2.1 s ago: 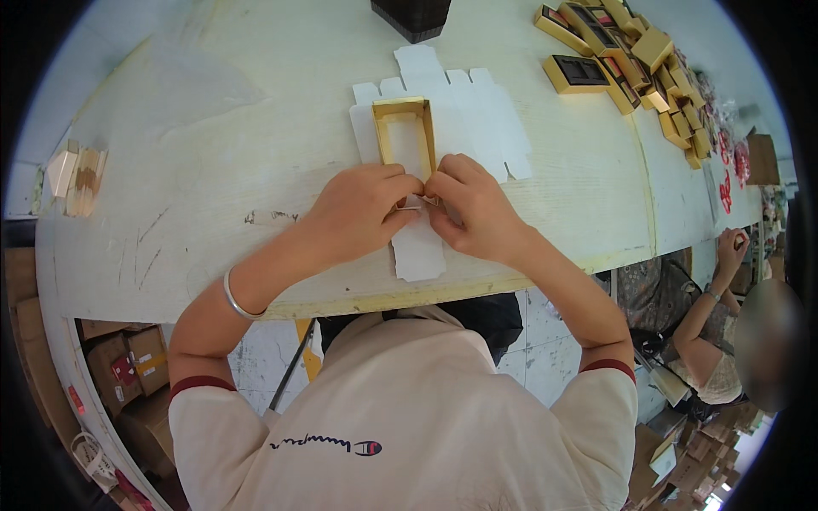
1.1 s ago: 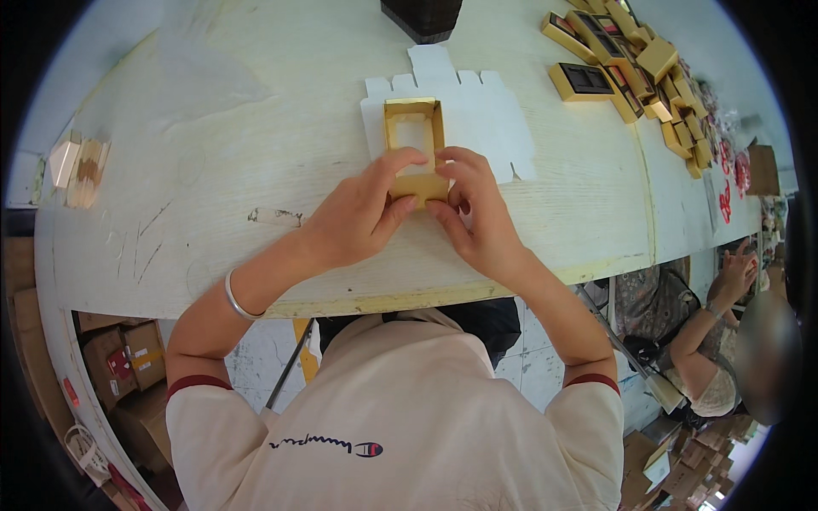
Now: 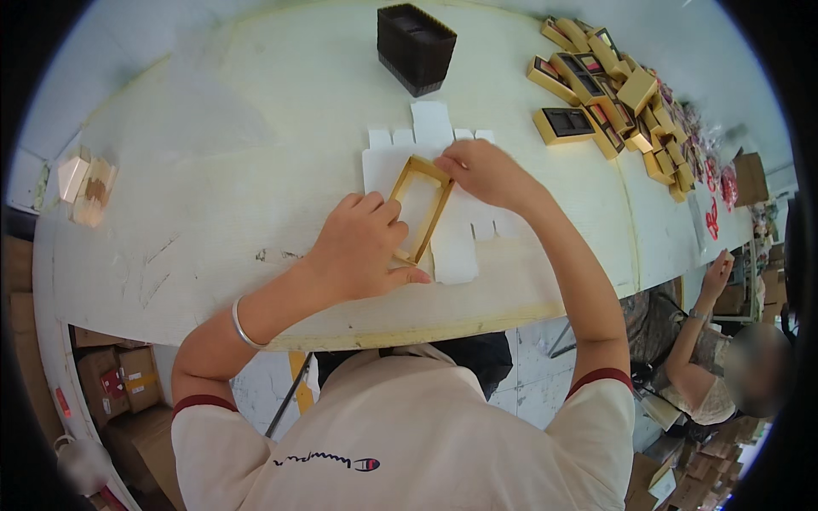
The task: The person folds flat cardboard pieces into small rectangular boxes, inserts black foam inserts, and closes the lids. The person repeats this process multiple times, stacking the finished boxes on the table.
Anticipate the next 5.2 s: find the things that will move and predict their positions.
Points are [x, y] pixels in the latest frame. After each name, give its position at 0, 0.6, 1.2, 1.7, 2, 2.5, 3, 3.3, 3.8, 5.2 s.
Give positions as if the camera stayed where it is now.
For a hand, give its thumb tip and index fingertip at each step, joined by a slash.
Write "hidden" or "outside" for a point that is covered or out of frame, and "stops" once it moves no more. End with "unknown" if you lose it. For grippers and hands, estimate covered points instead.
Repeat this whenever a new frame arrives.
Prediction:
gold cardboard box: [417, 211] [394, 198] [413, 205] [415, 211] [424, 230] [426, 223] [424, 217] [423, 230] [496, 209] [596, 177]
black insert tray: hidden hidden [451, 3] [472, 211] [431, 211] [435, 207] [428, 205] [428, 214] [501, 195] [602, 171]
gold cardboard box: hidden hidden hidden hidden hidden hidden hidden hidden [452, 200] [439, 219]
left hand: [414, 272]/[385, 250] [374, 246]/[387, 189] [375, 235]/[384, 171] [383, 236]/[401, 175] [383, 225]/[410, 167] [410, 243]/[431, 170] [413, 241]/[439, 178] [411, 246]/[437, 182] [426, 236]/[421, 145] [412, 258]/[419, 243]
right hand: [438, 167]/[449, 169] [439, 119]/[447, 107] [451, 20]/[466, 16] [529, 192]/[513, 208] [486, 201]/[481, 203] [473, 243]/[457, 214] [468, 243]/[456, 210] [425, 293]/[447, 216] [531, 235]/[531, 189] [465, 273]/[460, 255]

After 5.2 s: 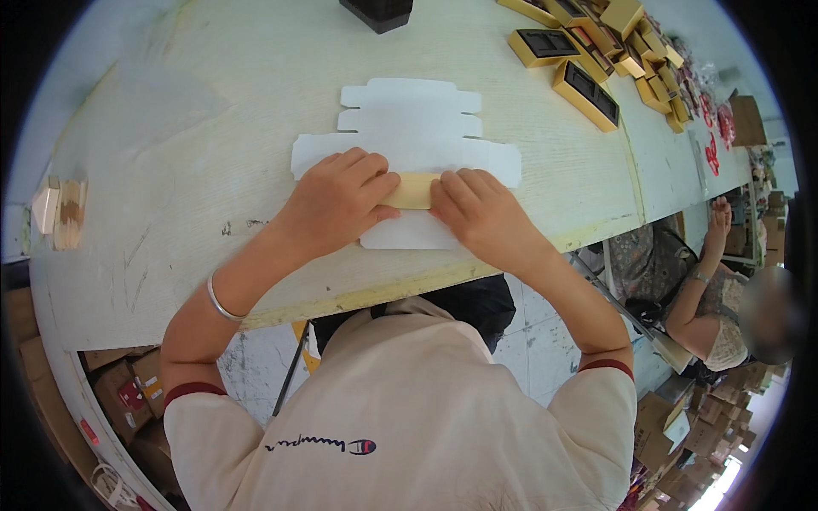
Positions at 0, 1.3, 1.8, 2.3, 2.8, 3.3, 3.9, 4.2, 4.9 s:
gold cardboard box: [409, 156] [410, 163] [430, 134] [423, 139] [415, 142] [417, 152] [414, 138] [396, 130] [399, 131]
left hand: [386, 203]/[391, 185] [412, 154]/[391, 109] [392, 194]/[402, 167] [389, 181]/[400, 171] [384, 129]/[388, 108] [388, 184]/[411, 146] [413, 191]/[416, 162] [404, 181]/[397, 173] [408, 192]/[405, 166]
right hand: [449, 213]/[440, 193] [454, 204]/[449, 195] [429, 160]/[432, 158] [442, 200]/[444, 179] [464, 169]/[443, 157] [447, 201]/[433, 182] [425, 190]/[433, 163] [453, 209]/[420, 157] [430, 182]/[433, 140]

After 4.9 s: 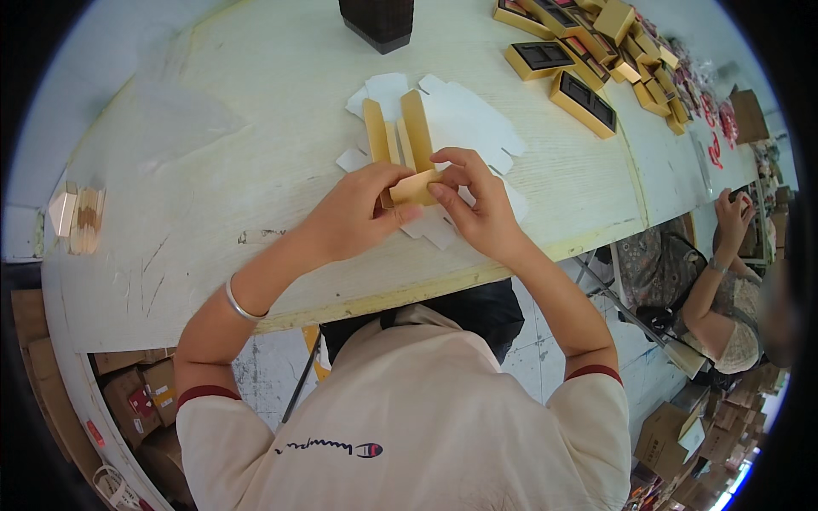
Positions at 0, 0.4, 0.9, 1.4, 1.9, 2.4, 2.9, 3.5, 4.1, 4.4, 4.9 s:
gold cardboard box: [400, 147] [405, 147] [401, 133] [421, 161] [412, 182] [400, 169] [377, 152] [385, 152] [405, 157] [422, 165] [429, 164]
left hand: [411, 204]/[408, 180] [412, 211]/[410, 177] [412, 184]/[407, 162] [379, 191]/[381, 178] [369, 207]/[381, 182] [398, 227]/[395, 214] [390, 206]/[388, 200] [397, 196]/[392, 166] [398, 210]/[393, 203] [410, 218]/[404, 209] [415, 217]/[408, 211]
right hand: [431, 194]/[432, 155] [432, 200]/[430, 182] [434, 201]/[424, 180] [463, 171]/[453, 156] [474, 197]/[441, 170] [430, 215]/[434, 210] [442, 257]/[421, 217] [418, 190]/[417, 170] [419, 158]/[417, 141] [415, 127]/[424, 120] [443, 127]/[440, 125]

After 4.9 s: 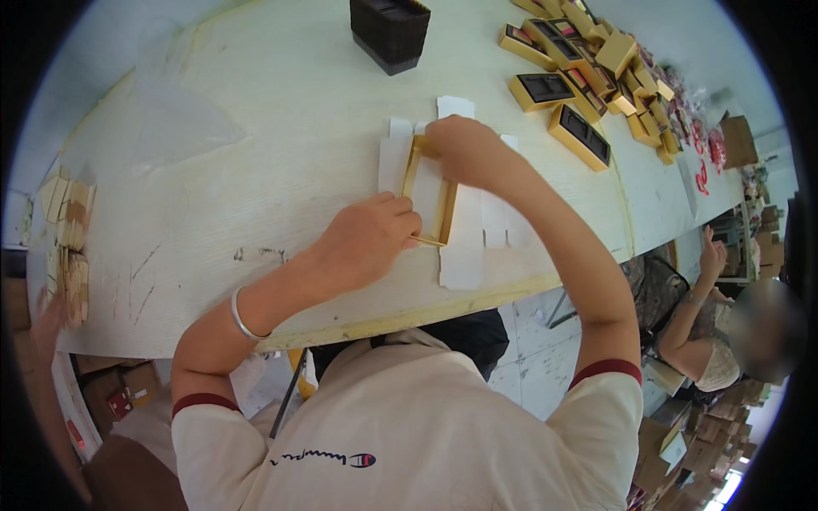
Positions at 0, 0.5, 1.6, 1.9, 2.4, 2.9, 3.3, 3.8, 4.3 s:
gold cardboard box: [429, 192] [431, 195] [431, 193] [448, 190] [436, 195] [431, 215] [415, 208] [412, 201] [424, 217]
black insert tray: hidden [391, 5] [395, 9] [409, 4] [500, 195] [434, 193] [426, 189] [421, 184] [430, 195]
left hand: [413, 244]/[407, 237] [405, 244]/[391, 218] [394, 226]/[397, 166] [408, 223]/[406, 165] [400, 222]/[405, 159] [394, 219]/[412, 157] [434, 236]/[439, 164] [426, 219]/[441, 156] [419, 181]/[420, 130]
right hand: [444, 154]/[442, 152] [415, 35]/[412, 14] [409, 24]/[411, 23] [418, 20]/[428, 9] [552, 184]/[532, 176] [482, 222]/[472, 186] [469, 223]/[447, 193] [465, 237]/[449, 189] [460, 239]/[451, 189]

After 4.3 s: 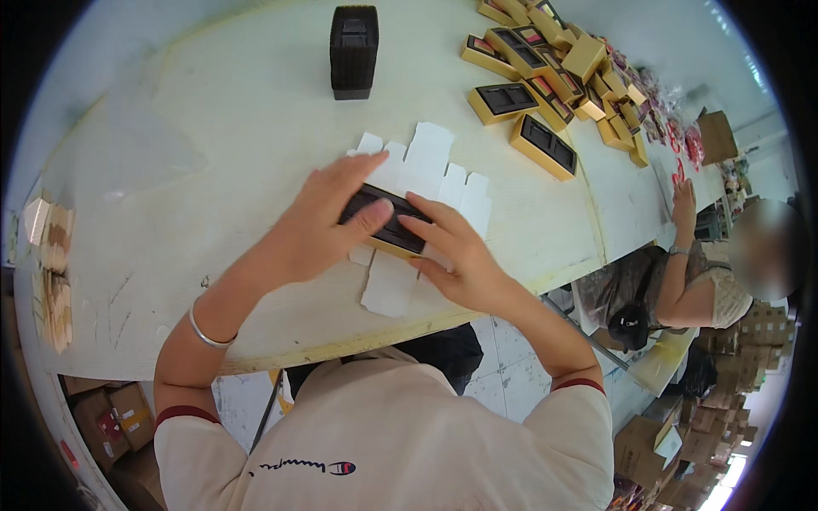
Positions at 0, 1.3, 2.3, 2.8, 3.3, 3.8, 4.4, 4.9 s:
gold cardboard box: [387, 239] [563, 125] stops
gold cardboard box: [419, 183] [387, 231] [375, 224] [364, 195] [398, 220] [386, 207] [384, 191] [403, 212]
left hand: [376, 207]/[377, 155] [385, 305]/[374, 296] [369, 233]/[363, 227] [348, 206]/[344, 197] [385, 225]/[380, 183] [366, 262]/[372, 246] [377, 220]/[366, 214] [350, 220]/[377, 192]
right hand: [422, 260]/[410, 212] [432, 300]/[432, 275] [395, 241]/[405, 238] [415, 311]/[403, 268] [417, 256]/[415, 249] [419, 252]/[415, 230] [415, 215]/[406, 211] [447, 229]/[434, 218]

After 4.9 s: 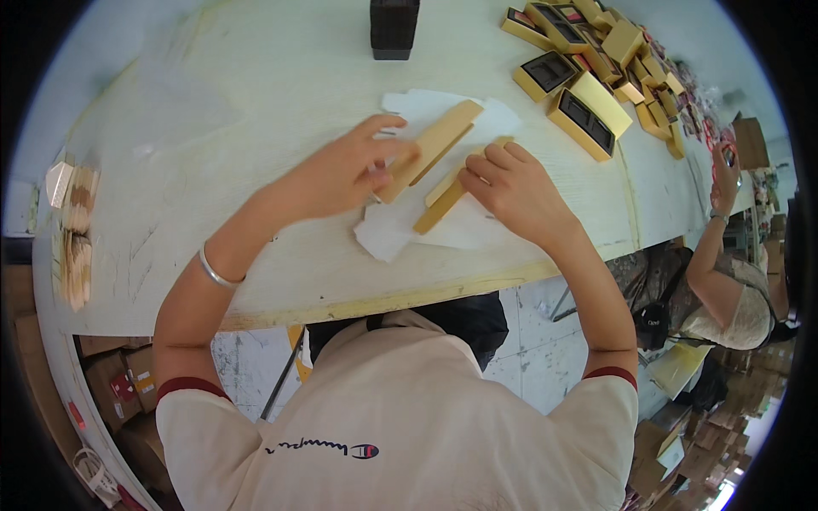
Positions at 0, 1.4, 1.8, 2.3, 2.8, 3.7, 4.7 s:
gold cardboard box: [437, 172] [432, 164] [431, 160] [435, 159] [458, 148] [430, 176] [431, 171]
left hand: [382, 176]/[411, 150] [433, 215]/[421, 210] [434, 217]/[434, 205] [427, 221]/[427, 210] [404, 192]/[444, 148] [425, 227]/[424, 223] [427, 221]/[428, 203]
right hand: [481, 194]/[468, 181] [462, 261]/[453, 224] [452, 213]/[454, 190] [450, 231]/[437, 210] [493, 200]/[493, 194] [454, 241]/[454, 208] [447, 232]/[445, 211]

